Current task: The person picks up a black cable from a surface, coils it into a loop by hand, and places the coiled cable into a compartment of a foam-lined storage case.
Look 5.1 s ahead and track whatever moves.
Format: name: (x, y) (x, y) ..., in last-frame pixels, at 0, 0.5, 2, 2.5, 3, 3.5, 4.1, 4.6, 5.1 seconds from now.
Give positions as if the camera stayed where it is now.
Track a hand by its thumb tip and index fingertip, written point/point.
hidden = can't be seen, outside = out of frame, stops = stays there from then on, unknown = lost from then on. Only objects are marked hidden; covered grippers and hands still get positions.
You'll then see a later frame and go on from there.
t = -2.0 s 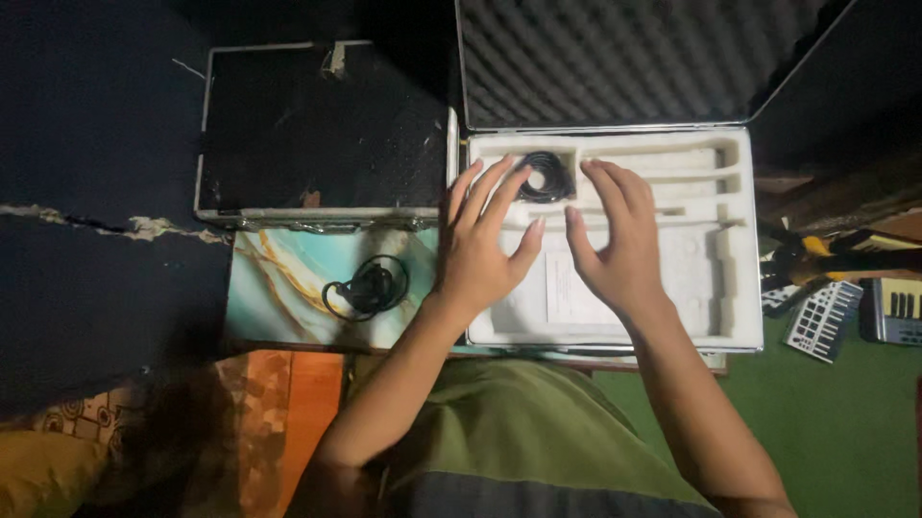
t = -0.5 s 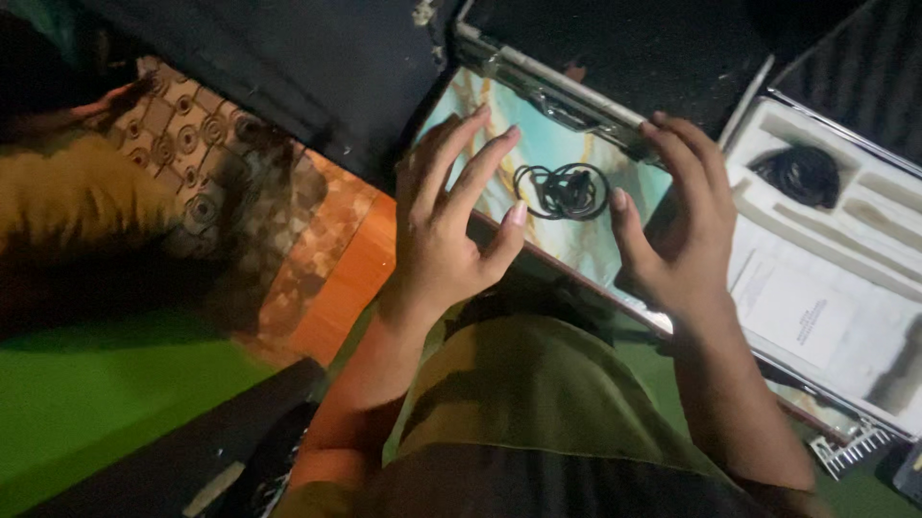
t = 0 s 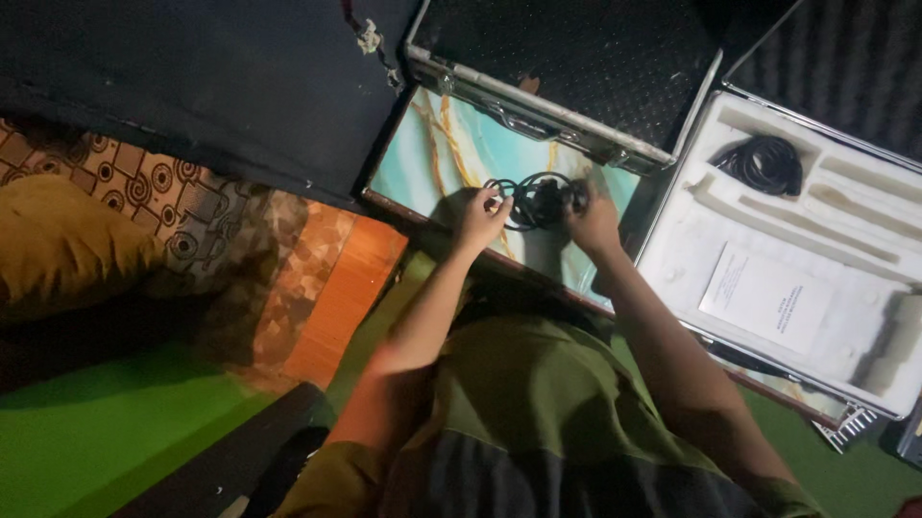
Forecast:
black cable: (536, 201) (538, 193) (695, 204) (662, 204) (638, 205) (648, 194) (650, 191) (664, 196) (678, 179)
left hand: (511, 199)/(499, 193) (530, 191)/(523, 182) (671, 176)/(700, 161) (619, 164)/(652, 158) (567, 192)/(572, 190) (606, 199)/(601, 194) (661, 159)/(671, 166) (682, 146)/(690, 172) (698, 121)/(699, 150)
right hand: (568, 201)/(584, 174) (551, 211)/(556, 202) (728, 222)/(747, 190) (723, 219)/(743, 197) (703, 221)/(720, 203) (715, 209)/(725, 198) (701, 212)/(722, 209) (760, 178)/(759, 151) (746, 175)/(741, 148)

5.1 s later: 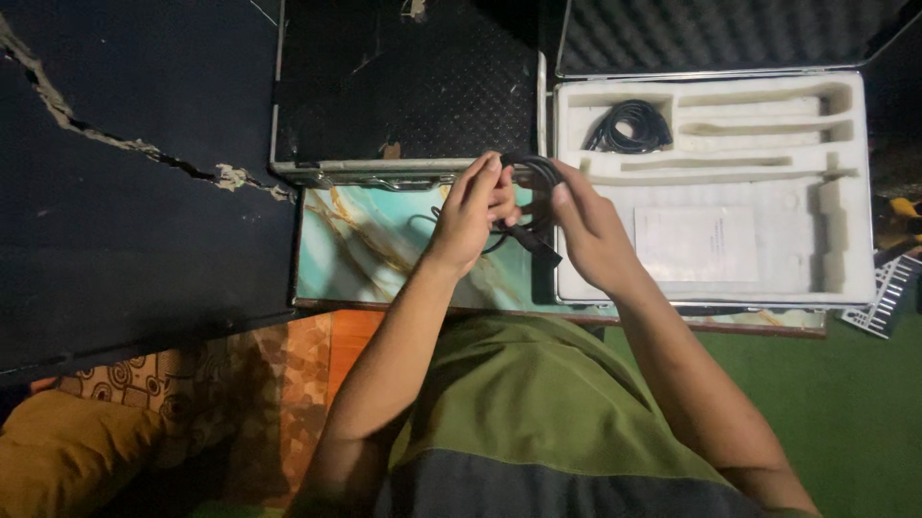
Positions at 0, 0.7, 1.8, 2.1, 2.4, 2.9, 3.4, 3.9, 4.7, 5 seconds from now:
black cable: (524, 201) (546, 198) (560, 196) (568, 186) (556, 185) (570, 177) (558, 162) (553, 156) (540, 150) (572, 139)
left hand: (495, 161)/(512, 182) (529, 192)/(527, 179) (538, 165)/(550, 174) (531, 164)/(540, 184) (523, 143)/(523, 176) (553, 148)/(561, 158) (529, 138)/(546, 139) (519, 128)/(528, 142) (510, 117)/(526, 130) (572, 186)/(560, 117)
right hand: (556, 190)/(548, 164) (563, 201)/(561, 171) (580, 188)/(569, 193) (598, 185)/(580, 188) (578, 192)/(570, 170) (583, 180)/(579, 186) (578, 171)/(574, 179) (570, 169)/(555, 164) (564, 164)/(548, 157) (580, 155)/(558, 140)

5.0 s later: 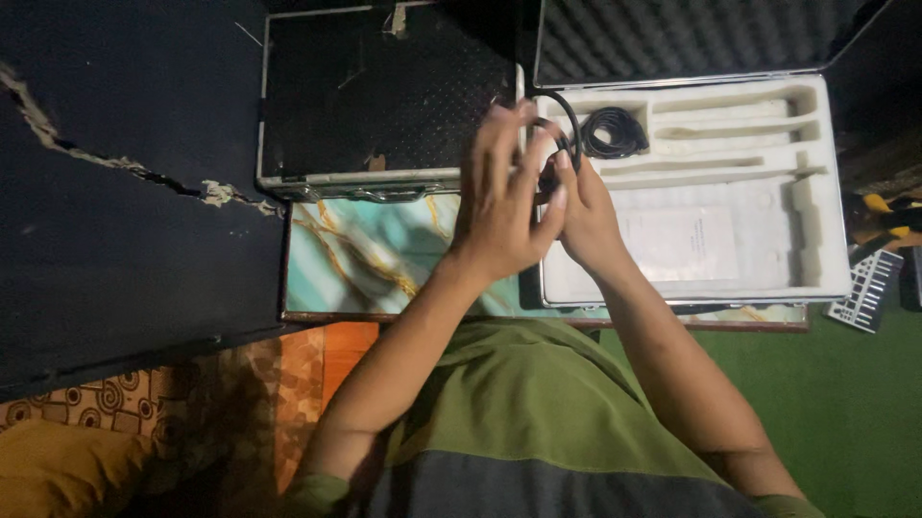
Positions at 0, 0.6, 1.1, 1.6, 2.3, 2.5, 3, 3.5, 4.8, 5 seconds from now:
black cable: (553, 141) (581, 133) (564, 178) (544, 209) (546, 146) (544, 141) (540, 148) (562, 163) (575, 149) (578, 162)
left hand: (555, 186)/(540, 119) (565, 216)/(582, 164) (559, 209)/(559, 173) (545, 196)/(554, 207) (496, 120)/(526, 139) (497, 124)/(526, 133) (498, 137)/(526, 148) (539, 183)/(552, 184) (547, 196)/(583, 204) (530, 181)/(558, 167)
right hand: (562, 156)/(541, 143) (601, 151)/(570, 161) (565, 199)/(562, 185) (559, 208)/(581, 192) (561, 182)/(532, 192) (572, 178)/(564, 170) (590, 160)/(575, 141) (593, 151)/(581, 166) (636, 137)/(605, 167) (635, 143)/(605, 173)

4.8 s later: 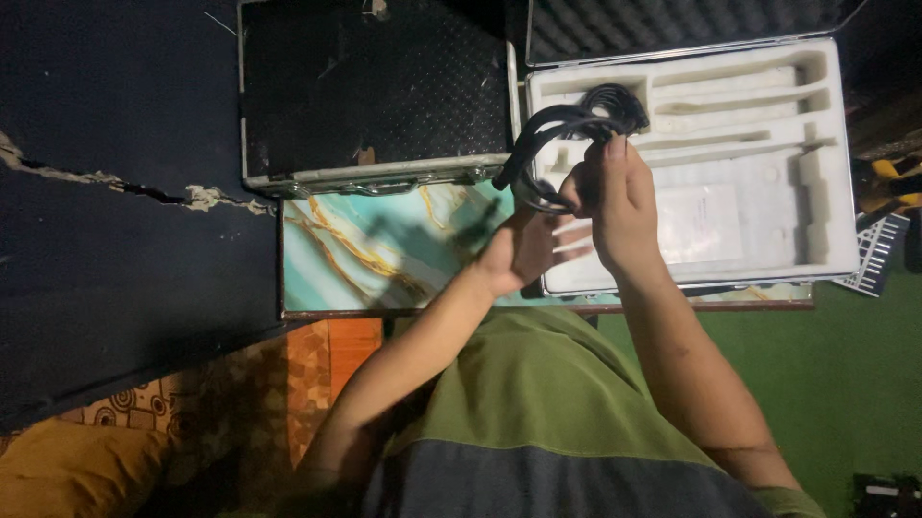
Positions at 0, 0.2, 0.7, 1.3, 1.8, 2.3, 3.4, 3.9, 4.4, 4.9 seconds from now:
black cable: (556, 155) (562, 164) (564, 180) (536, 208) (534, 223) (561, 197) (572, 92) (572, 76) (568, 76) (569, 90)
left hand: (534, 197)/(573, 203) (515, 184)/(543, 168) (495, 192)/(502, 171) (526, 183)/(525, 198) (531, 191)/(532, 204) (564, 161)/(557, 172) (560, 99)/(554, 84) (554, 91)/(554, 61) (558, 89)/(553, 45) (552, 98)/(554, 79)
right hand: (620, 141)/(590, 172) (620, 147)/(590, 177) (611, 158)/(580, 177) (557, 182)/(548, 210) (542, 206)/(546, 157) (547, 244)/(597, 155) (573, 110)/(598, 70) (569, 98)/(601, 62) (554, 112)/(585, 67) (560, 119)/(575, 81)

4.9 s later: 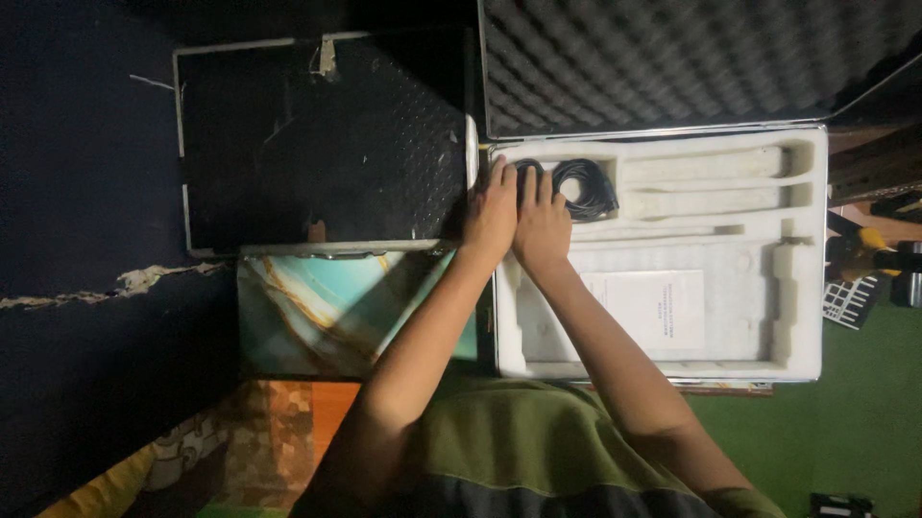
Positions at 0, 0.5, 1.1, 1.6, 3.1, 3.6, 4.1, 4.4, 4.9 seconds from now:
black cable: (527, 181) (530, 187) (526, 189) (528, 193) (525, 187) (521, 184) (520, 185) (522, 184) (513, 195)
left hand: (508, 192)/(510, 169) (509, 200)/(508, 186) (512, 215)/(506, 198) (511, 217)/(504, 208) (512, 208)/(540, 167) (545, 220)/(555, 192) (562, 222)/(553, 187) (559, 220)/(551, 184) (552, 238)/(547, 194)
right hand: (517, 211)/(535, 168) (530, 227)/(534, 195) (525, 221)/(539, 201) (543, 228)/(537, 198) (596, 204)/(597, 174) (597, 200)/(594, 178) (573, 218)/(602, 179) (571, 213)/(599, 184) (564, 218)/(590, 180)

